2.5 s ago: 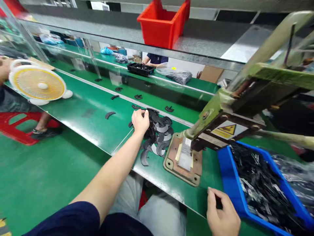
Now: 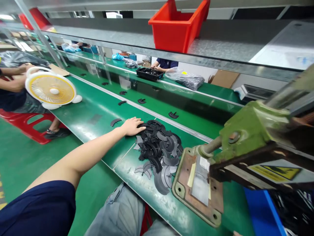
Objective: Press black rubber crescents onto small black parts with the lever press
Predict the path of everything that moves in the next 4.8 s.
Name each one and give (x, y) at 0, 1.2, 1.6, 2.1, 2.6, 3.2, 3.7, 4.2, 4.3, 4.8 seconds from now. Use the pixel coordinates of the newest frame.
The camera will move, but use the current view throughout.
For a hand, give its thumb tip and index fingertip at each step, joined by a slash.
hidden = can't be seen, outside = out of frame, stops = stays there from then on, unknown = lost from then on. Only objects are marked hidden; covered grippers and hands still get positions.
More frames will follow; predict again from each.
small black plastic part: hidden hidden hidden hidden hidden outside outside (198, 227) (187, 197) (200, 178)
black rubber crescent: (116, 121) (132, 131) (126, 143) stops
left hand: (145, 129)/(144, 123) (136, 134)/(134, 126) (151, 180)/(154, 164) (154, 211)/(164, 197) (153, 207)/(161, 193) outside outside outside/(193, 229) (194, 213)/(190, 199) (199, 181)/(199, 181)

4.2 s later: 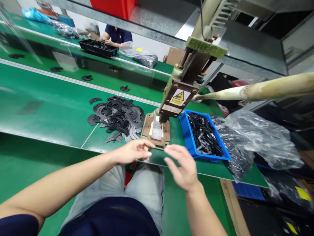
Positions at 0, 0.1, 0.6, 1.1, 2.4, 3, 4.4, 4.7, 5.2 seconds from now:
cream taped press lever: (255, 90) (255, 90) (245, 98) (200, 127) (202, 127) (203, 126) (200, 125) stops
small black plastic part: (157, 148) (150, 137) (159, 127) stops
left hand: (152, 156)/(153, 148) (152, 139)/(151, 136) (157, 127)/(157, 128) (152, 126)/(156, 124) (151, 126)/(147, 122) (160, 123)/(152, 123) (131, 138)/(141, 134) (133, 132)/(140, 133) (154, 123)/(150, 123)
right hand: (168, 160)/(165, 151) (189, 146)/(192, 137) (294, 69)/(259, 87) (199, 152)/(195, 157) (199, 151)/(196, 156) stops

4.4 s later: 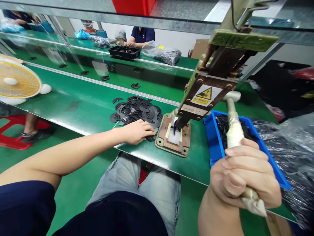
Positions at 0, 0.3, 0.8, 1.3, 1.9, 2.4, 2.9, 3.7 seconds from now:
cream taped press lever: (235, 134) (237, 135) (232, 133) (225, 133) (227, 132) (274, 113) outside outside
small black plastic part: (175, 130) (175, 130) (175, 130) (175, 130) (175, 130) (174, 128) (168, 152) (168, 156)
black rubber crescent: hidden hidden hidden hidden hidden (168, 132) (155, 154) (160, 162)
black rubber crescent: hidden hidden (167, 121) (170, 122) (171, 122) (169, 122) (159, 140) (164, 148)
left hand: (146, 139)/(157, 136) (148, 134)/(156, 135) (171, 125)/(167, 125) (172, 126)/(168, 125) (173, 127)/(168, 126) (170, 125)/(167, 126) (162, 149)/(156, 147) (164, 154)/(151, 156)
right hand: (234, 174)/(228, 176) (235, 172)/(228, 176) (232, 173)/(230, 176) (236, 172)/(226, 169) (236, 175)/(232, 178) unknown

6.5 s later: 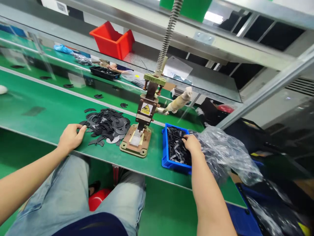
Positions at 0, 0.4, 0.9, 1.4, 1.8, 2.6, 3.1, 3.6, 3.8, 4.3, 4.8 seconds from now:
cream taped press lever: (176, 104) (176, 104) (176, 104) (176, 104) (176, 104) (176, 104) (173, 102) (157, 127) stops
small black plastic part: hidden hidden (138, 155) (123, 153) (116, 153) (129, 137) (139, 133) stops
black rubber crescent: hidden hidden hidden hidden hidden hidden hidden hidden hidden (97, 138) (96, 149)
left hand: (87, 127)/(84, 129) (82, 125)/(82, 127) (118, 154)/(121, 145) (117, 153)/(121, 148) (112, 154)/(115, 151) (127, 134)/(127, 134) (136, 133)/(137, 134) (134, 133)/(137, 134) (124, 128)/(128, 128) (94, 140)/(94, 137) (87, 152)/(96, 149)
right hand: (182, 138)/(186, 137) (185, 133)/(186, 134) (138, 157)/(140, 145) (126, 155)/(127, 142) (122, 155)/(121, 142) (164, 132)/(172, 126) (168, 89)/(169, 94) (149, 142)/(150, 149) (150, 141)/(151, 148) (151, 142)/(156, 150) (151, 140)/(157, 151)

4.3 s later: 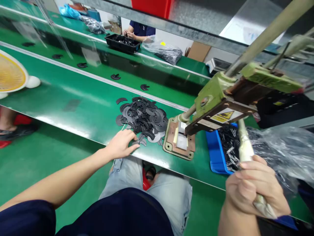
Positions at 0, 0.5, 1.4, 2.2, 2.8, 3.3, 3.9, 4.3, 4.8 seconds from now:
cream taped press lever: (246, 149) (247, 151) (249, 153) (251, 153) stops
black rubber crescent: (140, 142) (142, 154) (178, 131) (179, 131) (178, 138) hidden hidden hidden hidden
left hand: (138, 145)/(136, 140) (134, 158)/(141, 154) (183, 133)/(176, 132) (184, 136)/(181, 134) (184, 135)/(181, 133) unknown
right hand: (243, 181)/(241, 185) (247, 180)/(243, 187) (244, 183)/(242, 190) (252, 187)/(243, 190) (249, 185)/(244, 190) (253, 187)/(244, 190) (246, 181)/(244, 188) stops

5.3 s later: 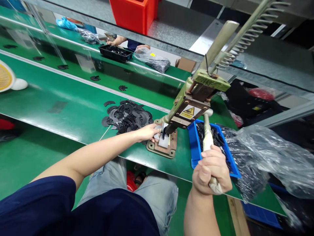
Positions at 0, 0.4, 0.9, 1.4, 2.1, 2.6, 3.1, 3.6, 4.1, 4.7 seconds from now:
cream taped press lever: (208, 139) (209, 140) (209, 140) (210, 140) (281, 121) stops
small black plastic part: (164, 134) (164, 134) (164, 134) (164, 134) (163, 135) (167, 157) (164, 147) (167, 158) (169, 160) (169, 166)
black rubber crescent: hidden hidden hidden hidden (156, 139) (157, 159) (160, 159) (162, 165) (163, 169) (164, 169)
black rubber crescent: (158, 128) (157, 126) (161, 127) (161, 128) (158, 130) (161, 147) (161, 147) (167, 153) (170, 156) (168, 156)
left hand: (163, 131)/(161, 132) (162, 130)/(158, 130) (163, 132)/(159, 131) (163, 134)/(158, 130) (161, 135)/(155, 133) (166, 156)/(158, 152) (165, 152)/(159, 147) (168, 158)/(156, 158) (171, 161)/(158, 159) (171, 164)/(165, 162)
right hand: (203, 164)/(202, 171) (204, 165)/(202, 172) (206, 165)/(203, 172) (208, 166)/(202, 172) (219, 146)/(224, 139) (162, 155)/(163, 155) (166, 159)/(165, 156) (167, 163)/(165, 160) (168, 167)/(166, 164) (169, 167)/(170, 163)

